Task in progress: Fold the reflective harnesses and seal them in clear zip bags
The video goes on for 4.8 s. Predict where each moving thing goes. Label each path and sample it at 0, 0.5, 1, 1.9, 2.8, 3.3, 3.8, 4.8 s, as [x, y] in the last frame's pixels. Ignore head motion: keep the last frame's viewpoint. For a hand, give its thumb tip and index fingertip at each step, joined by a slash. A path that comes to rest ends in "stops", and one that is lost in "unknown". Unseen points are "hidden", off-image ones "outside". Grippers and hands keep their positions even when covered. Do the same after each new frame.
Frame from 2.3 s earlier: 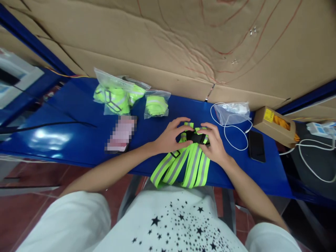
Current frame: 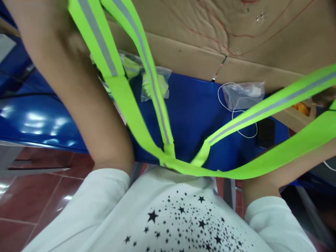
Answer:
neon green reflective harness with black buckle: hidden hidden [204, 94] [210, 83] [229, 70] [241, 67] [233, 72] [227, 81]

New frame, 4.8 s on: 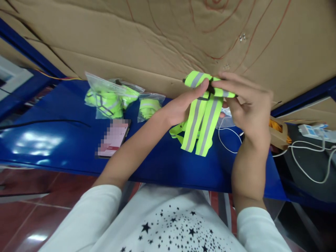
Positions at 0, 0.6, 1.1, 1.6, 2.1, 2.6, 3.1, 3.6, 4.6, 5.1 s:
neon green reflective harness with black buckle: [202, 112] [196, 119] [195, 137] [192, 152] [186, 157] [187, 153] [189, 150] [192, 154] [190, 148] [190, 149]
left hand: [215, 80]/[226, 98] [204, 111]/[207, 108] [198, 132]/[206, 131] [193, 128]/[215, 141] [194, 141]/[200, 143] [194, 148]/[196, 140] [193, 145]/[194, 135] [196, 155]/[200, 149] [185, 142]/[198, 141] [189, 144]/[195, 129]
right hand: [225, 97]/[214, 86] [201, 106]/[201, 99] [197, 130]/[196, 120] [203, 136]/[197, 126] [198, 137]/[194, 129] [197, 144]/[188, 138] [201, 139]/[201, 120] [194, 138]/[195, 130] [199, 142]/[197, 138] [196, 150]/[192, 136]

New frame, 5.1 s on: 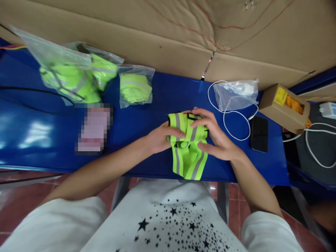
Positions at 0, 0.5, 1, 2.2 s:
neon green reflective harness with black buckle: [188, 142] [186, 148] [196, 141] [183, 129]
left hand: [186, 137]/[194, 115] [188, 149]/[195, 118] [203, 153]/[207, 133] [187, 124]/[193, 121]
right hand: [195, 143]/[190, 126] [188, 145]/[183, 120] [198, 131]/[198, 118] [192, 138]/[178, 124]

